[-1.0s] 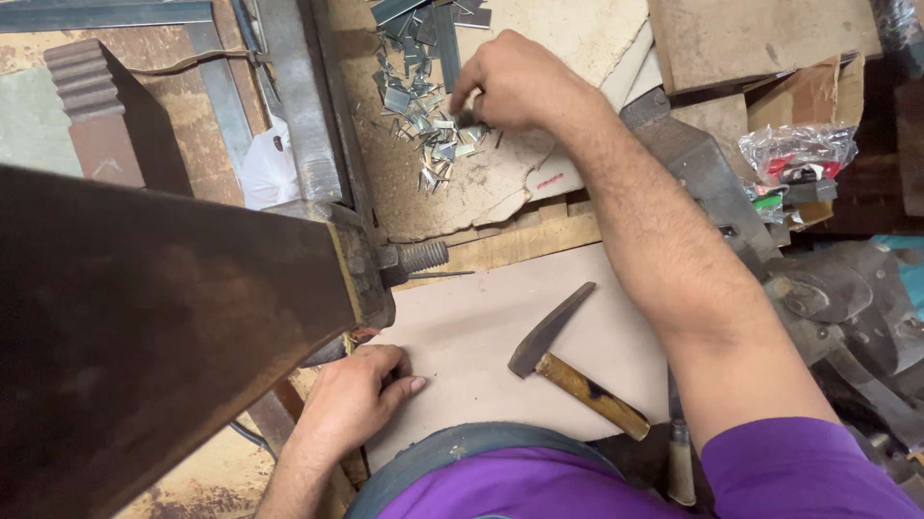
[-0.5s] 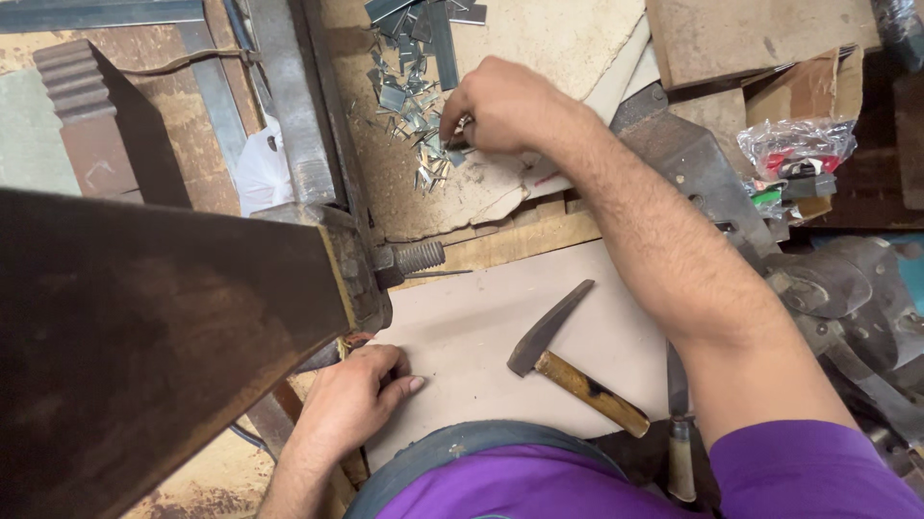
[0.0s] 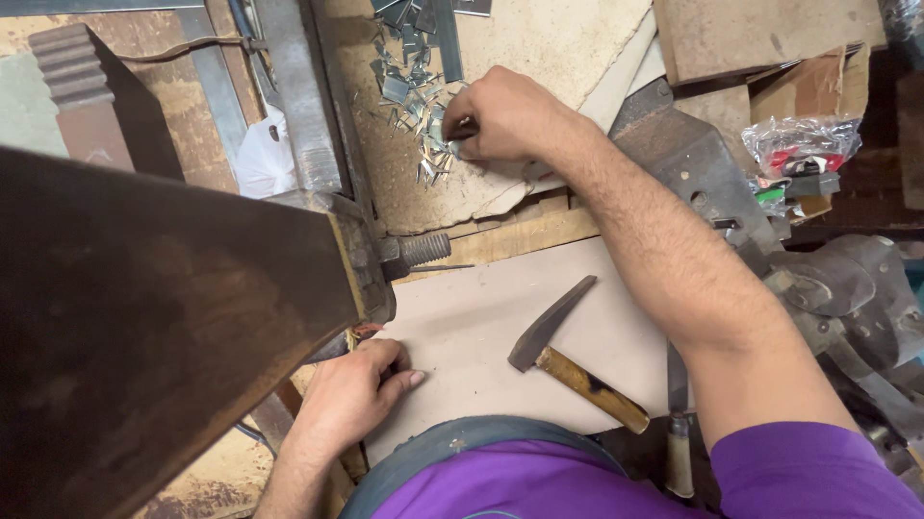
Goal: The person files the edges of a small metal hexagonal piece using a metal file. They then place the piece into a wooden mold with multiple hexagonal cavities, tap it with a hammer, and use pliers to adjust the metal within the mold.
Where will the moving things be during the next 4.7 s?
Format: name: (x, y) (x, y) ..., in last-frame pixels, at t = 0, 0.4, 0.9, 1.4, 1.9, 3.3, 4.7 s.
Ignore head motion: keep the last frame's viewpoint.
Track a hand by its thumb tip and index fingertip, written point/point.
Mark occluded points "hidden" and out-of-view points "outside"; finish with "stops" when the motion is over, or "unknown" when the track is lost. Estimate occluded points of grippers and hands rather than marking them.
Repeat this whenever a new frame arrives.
left hand: (422, 377)/(401, 374) (422, 379)/(401, 375) (419, 377)/(403, 374) (420, 376)/(402, 375) (423, 374)/(401, 377) (426, 374)/(413, 354) (425, 373)/(409, 371)
right hand: (468, 147)/(448, 132) (445, 112)/(423, 83) (432, 82)/(409, 65) (396, 74)/(384, 54) (441, 28)/(411, 8) (427, 21)/(436, 11) outside

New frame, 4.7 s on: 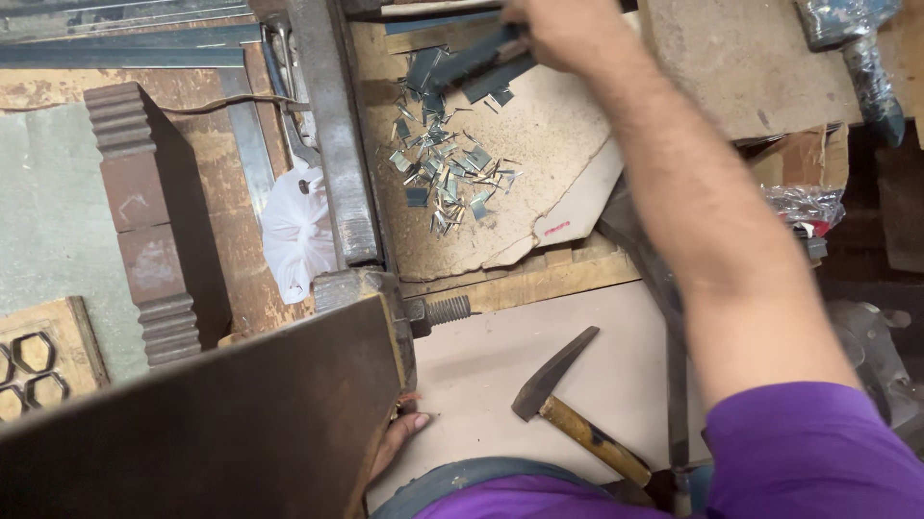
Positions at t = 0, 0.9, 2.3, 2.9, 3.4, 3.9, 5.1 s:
long blue steel strip: (484, 55) (603, 80) (603, 80) (603, 80) (603, 80) hidden hidden
small blue metal piece: hidden hidden hidden hidden hidden (468, 408) (502, 431)
left hand: (428, 416)/(412, 413) (429, 414)/(413, 412) (425, 418)/(410, 409) (428, 415)/(409, 418) (429, 424)/(408, 416) (425, 429)/(407, 410) (484, 419)/(484, 397)
right hand: (532, 36)/(510, 20) (495, 24)/(496, 11) (516, 77)/(484, 66) (459, 76)/(462, 64) (480, 119)/(491, 118) (485, 391)/(474, 372) outside

